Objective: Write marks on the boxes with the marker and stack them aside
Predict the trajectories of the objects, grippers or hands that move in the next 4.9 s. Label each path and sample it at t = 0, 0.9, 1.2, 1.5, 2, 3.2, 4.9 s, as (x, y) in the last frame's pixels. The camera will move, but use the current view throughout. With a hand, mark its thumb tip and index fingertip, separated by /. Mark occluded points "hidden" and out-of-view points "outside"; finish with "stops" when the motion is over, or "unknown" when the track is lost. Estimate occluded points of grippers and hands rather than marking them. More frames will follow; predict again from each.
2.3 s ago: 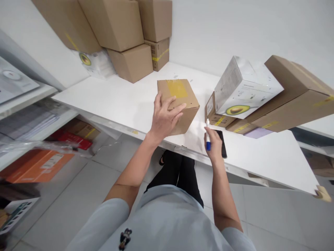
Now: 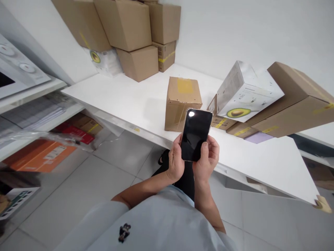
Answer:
brown BOPP cardboard box with yellow tape: (183, 100) (183, 100) (183, 100) (183, 100) (183, 100) (183, 100) (194, 121)
black smartphone: (196, 135) (196, 130) (195, 130) (196, 131) (197, 132) (218, 143) (219, 145)
left hand: (175, 144)/(182, 133) (175, 138)/(184, 127) (174, 138)/(182, 126) (174, 139)/(183, 128) (176, 139)/(185, 128) (175, 118)/(171, 105) (187, 155)/(197, 152)
right hand: (205, 143)/(206, 137) (201, 139)/(208, 132) (199, 139)/(207, 131) (200, 140)/(208, 133) (200, 140)/(208, 132) (211, 149)/(226, 143) (203, 149)/(222, 130)

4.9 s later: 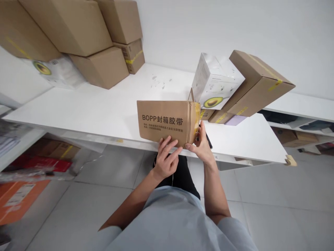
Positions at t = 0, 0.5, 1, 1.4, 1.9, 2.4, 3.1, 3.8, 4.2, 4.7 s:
brown BOPP cardboard box with yellow tape: (168, 122) (309, 155) (273, 126) (270, 120) (250, 120) stops
white Super Meal avocado box: (216, 82) (216, 82) (216, 82) (216, 82) (216, 82) (216, 82) (207, 76) (159, 119) (160, 117) (161, 114)
left hand: (174, 155)/(183, 150) (183, 163)/(190, 161) (181, 157)/(191, 153) (179, 154)/(188, 151) (176, 153)/(185, 149) (172, 152)/(181, 148) (183, 96)/(188, 97) (144, 131)/(143, 122) (156, 133)/(154, 126) (179, 137)/(171, 124)
right hand: (188, 145)/(202, 122) (305, 196)/(299, 169) (247, 140)/(281, 140) (242, 134)/(272, 132) (247, 133)/(254, 132) (229, 105)/(245, 95) (197, 100)/(204, 93) (165, 137)/(164, 129) (185, 134)/(186, 129) (183, 138)/(184, 134)

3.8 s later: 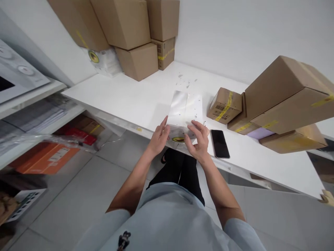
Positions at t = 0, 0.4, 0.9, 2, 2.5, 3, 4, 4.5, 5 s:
white Super Meal avocado box: (185, 116) (186, 115) (187, 112) (181, 120) (183, 122) (185, 116) (180, 132) (185, 127) (187, 129)
left hand: (168, 125)/(166, 116) (178, 129)/(177, 122) (199, 138)/(194, 123) (170, 130)/(155, 108) (171, 138)/(159, 122) (166, 133)/(157, 118) (161, 133)/(153, 123) (172, 141)/(156, 119) (169, 141)/(161, 129)
right hand: (187, 135)/(188, 127) (205, 137)/(207, 131) (200, 140)/(202, 136) unknown

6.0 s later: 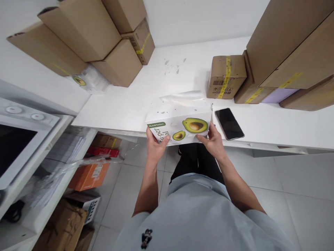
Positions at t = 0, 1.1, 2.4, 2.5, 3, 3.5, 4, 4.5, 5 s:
white marker with blue cap: (212, 113) (212, 115) (197, 112) (196, 112) (194, 113) (207, 119) (203, 130) (203, 130) hidden
black smartphone: (229, 123) (229, 123) (229, 123) (229, 123) (229, 123) (229, 123) (226, 122) (231, 121) (180, 138)
white Super Meal avocado box: (180, 121) (176, 120) (172, 113) stops
left hand: (171, 134)/(156, 121) (161, 127)/(161, 120) (193, 129)/(191, 124) (193, 129)/(191, 124) (192, 129)/(191, 124) (193, 128)/(191, 124) (190, 124)/(191, 119) (203, 141)/(206, 137) (174, 134)/(183, 125)
right hand: (196, 135)/(201, 118) (215, 123)/(208, 120) (197, 107)/(195, 109) (195, 108)/(194, 109) (193, 109)/(193, 110) (210, 120)/(206, 112) (219, 130)/(234, 117) (231, 127)/(241, 117) (191, 147)/(203, 124)

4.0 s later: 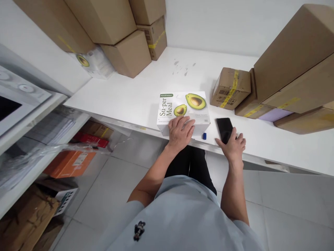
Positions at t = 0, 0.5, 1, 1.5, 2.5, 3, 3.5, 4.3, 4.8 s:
black smartphone: (225, 130) (232, 131) (191, 135) (195, 139) (193, 137) (192, 135) (193, 134) stops
left hand: (193, 126)/(194, 122) (203, 145)/(207, 141) (178, 133)/(187, 126) (183, 132)/(194, 131) (181, 130)/(192, 128) (179, 130)/(190, 126) (179, 129)/(189, 125) (179, 129)/(191, 127) (182, 131)/(190, 125)
right hand: (217, 137)/(233, 128) (230, 136)/(239, 129) (192, 149)/(208, 128) (206, 141)/(208, 134) (201, 142)/(206, 133) (198, 142)/(205, 132) (196, 143)/(205, 132) (196, 144)/(205, 132) (186, 155)/(204, 129)

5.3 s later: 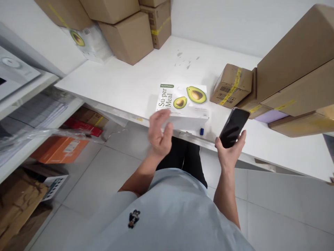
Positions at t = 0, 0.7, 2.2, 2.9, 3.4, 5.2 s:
black smartphone: (233, 128) (224, 125) stops
white Super Meal avocado box: (183, 106) (180, 107) outside outside outside hidden
small brown box with yellow tape stripe: (232, 86) (232, 86) (232, 86) (232, 86) (233, 84) (182, 116)
left hand: (170, 120)/(168, 113) (155, 109)/(159, 110) (209, 133)/(213, 129) (213, 114)/(215, 108) (220, 98)/(219, 80) (169, 117)/(164, 106)
right hand: (215, 139)/(244, 129) (216, 121)/(214, 117) outside (282, 123)/(277, 121) unknown

